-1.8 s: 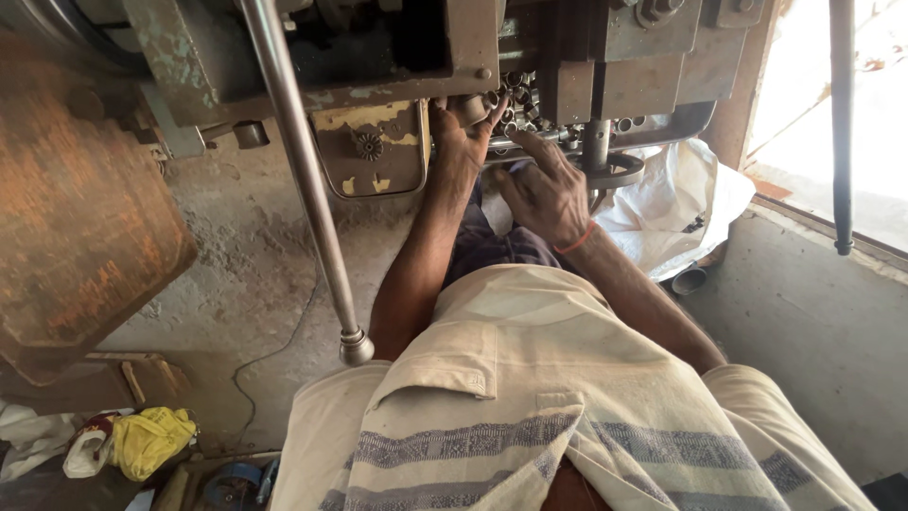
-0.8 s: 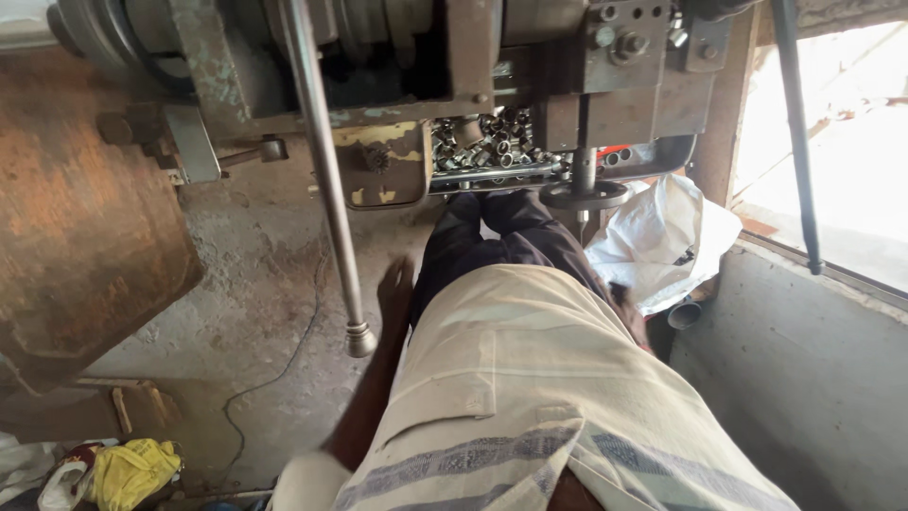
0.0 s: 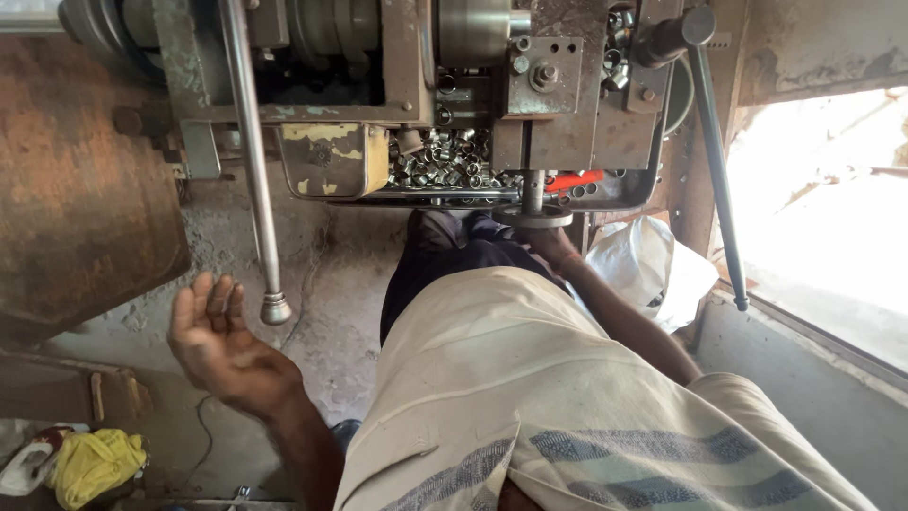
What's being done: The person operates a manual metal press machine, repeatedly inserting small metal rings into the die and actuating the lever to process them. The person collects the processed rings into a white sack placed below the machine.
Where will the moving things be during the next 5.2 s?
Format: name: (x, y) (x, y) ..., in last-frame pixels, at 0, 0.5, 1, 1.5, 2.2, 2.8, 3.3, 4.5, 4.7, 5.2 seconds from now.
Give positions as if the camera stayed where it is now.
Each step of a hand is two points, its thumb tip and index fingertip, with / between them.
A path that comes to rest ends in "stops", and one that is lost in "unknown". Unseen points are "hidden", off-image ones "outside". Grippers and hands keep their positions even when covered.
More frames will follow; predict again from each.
long steel lever with knob: (254, 156) (187, 84) (138, 36) (137, 37) (121, 11) (108, 3) (97, 17) stops
round metal handwheel: (533, 216) (531, 210) (536, 199) (528, 194) (536, 168) (530, 146) (525, 155) (523, 136) (525, 137) (526, 151)
left hand: (204, 329)/(200, 288) (135, 296)/(140, 268) (6, 295)/(34, 253) (10, 260)/(32, 246) outside outside outside outside stops
right hand: (518, 224)/(514, 225) (505, 212)/(509, 220) (503, 214)/(509, 227) (490, 215)/(492, 221) (481, 220)/(479, 224) (513, 227)/(503, 232) (503, 224)/(495, 233) (575, 196)/(536, 222) (587, 194)/(548, 227) (593, 194)/(564, 238)

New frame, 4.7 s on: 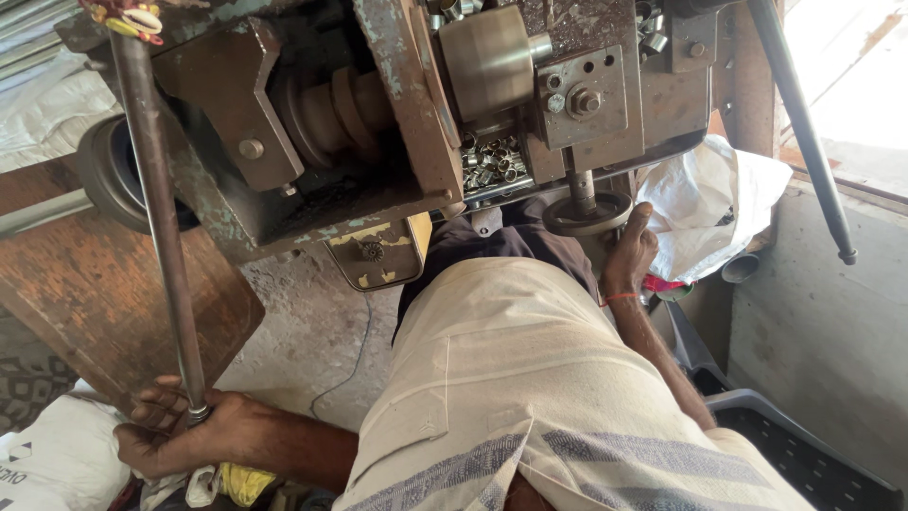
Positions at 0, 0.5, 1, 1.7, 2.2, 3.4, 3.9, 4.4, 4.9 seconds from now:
long steel lever with knob: (163, 220) (163, 220) (174, 218) (171, 219) (163, 222) (168, 223) (184, 225) (174, 226) (167, 225)
left hand: (117, 439)/(130, 418) (116, 437)/(127, 415) (120, 433)/(137, 417) (134, 449)/(142, 419) (105, 452)/(122, 421) (118, 445)/(133, 420) (120, 441)/(154, 414) (107, 455)/(125, 421) (105, 447)/(120, 421)
right hand: (651, 209)/(609, 235) (656, 202)/(626, 240) (606, 219)/(587, 243) (581, 236)/(584, 221) (589, 234)/(581, 225) (639, 208)/(609, 240) (585, 249)/(573, 246) (566, 244)/(561, 237) (598, 220)/(579, 241)

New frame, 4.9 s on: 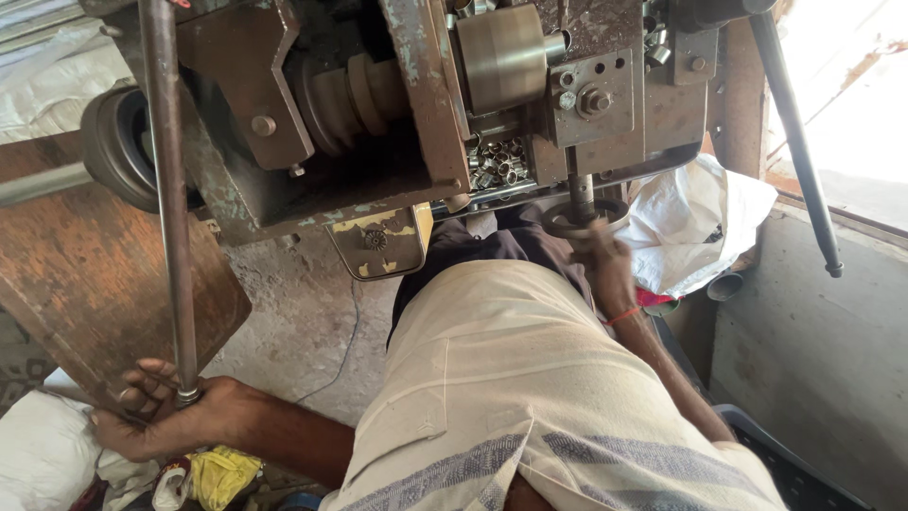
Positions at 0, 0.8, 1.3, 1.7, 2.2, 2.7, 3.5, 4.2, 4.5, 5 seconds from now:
left hand: (93, 422)/(110, 396) (98, 420)/(116, 397) (118, 431)/(134, 399) (93, 429)/(123, 397) (93, 430)/(124, 398) (95, 427)/(118, 397) (114, 424)/(136, 394) (93, 427)/(123, 399) (98, 425)/(130, 400) (103, 422)/(128, 394)
right hand: (598, 221)/(578, 242) (555, 228)/(555, 233) (571, 247)/(569, 228) (576, 237)/(569, 230) (632, 217)/(603, 229) (652, 208)/(619, 248) (572, 234)/(572, 224) (576, 230)/(564, 241) (653, 202)/(612, 225) (572, 223)/(559, 233)

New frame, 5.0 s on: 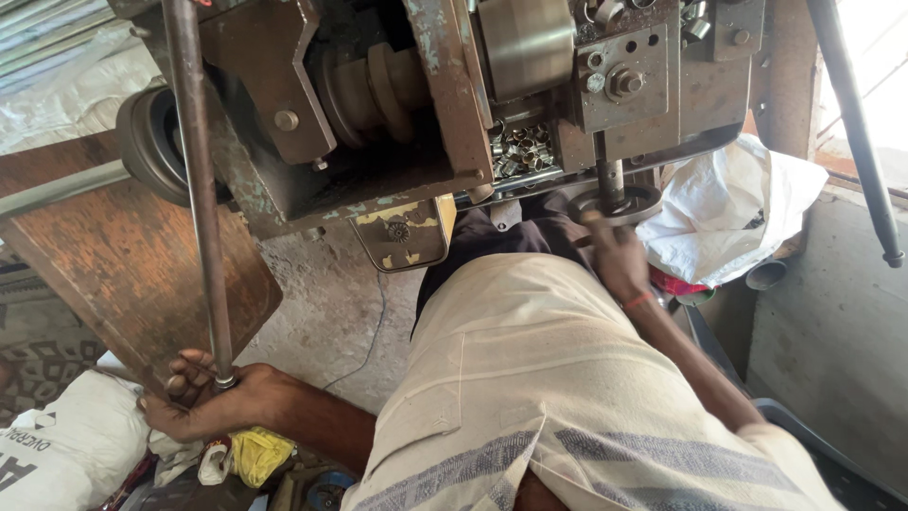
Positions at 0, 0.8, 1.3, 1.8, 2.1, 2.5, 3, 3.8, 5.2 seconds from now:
right hand: (597, 211)/(583, 221) (605, 220)/(600, 214) (591, 213)/(586, 222) (687, 179)/(644, 219) (610, 210)/(600, 228) (617, 230)/(602, 235) (590, 234)/(588, 220) (686, 183)/(639, 201) (599, 242)/(580, 234)

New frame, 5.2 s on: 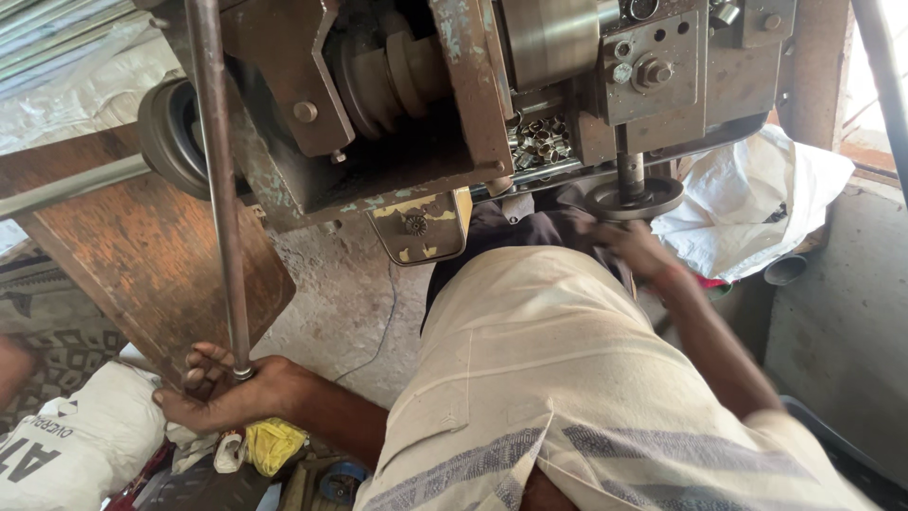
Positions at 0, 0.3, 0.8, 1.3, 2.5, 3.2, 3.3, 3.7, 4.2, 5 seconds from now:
right hand: (615, 239)/(596, 230) (611, 215)/(607, 214) (714, 177)/(665, 207) (598, 214)/(596, 212) (621, 208)/(605, 216) (665, 200)/(646, 220) (613, 213)/(613, 231) (620, 242)/(608, 245) (608, 231)/(607, 225) (712, 178)/(664, 209)

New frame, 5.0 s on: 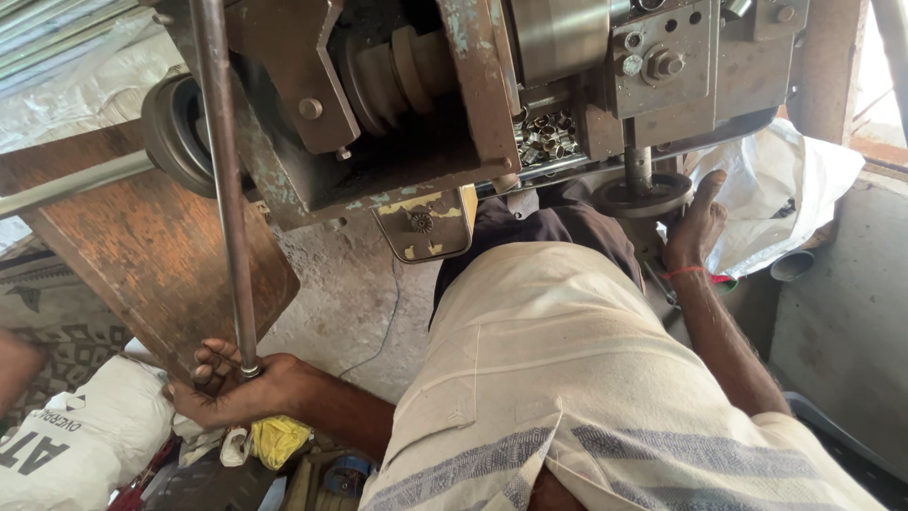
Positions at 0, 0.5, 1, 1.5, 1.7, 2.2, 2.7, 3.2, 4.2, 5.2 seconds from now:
right hand: (720, 169)/(670, 201) (602, 207)/(602, 211) (626, 223)/(616, 209) (648, 206)/(638, 198) (612, 210)/(609, 210) (721, 167)/(668, 196) (613, 204)/(612, 204) (630, 214)/(627, 196) (721, 179)/(666, 194) (618, 230)/(611, 221)

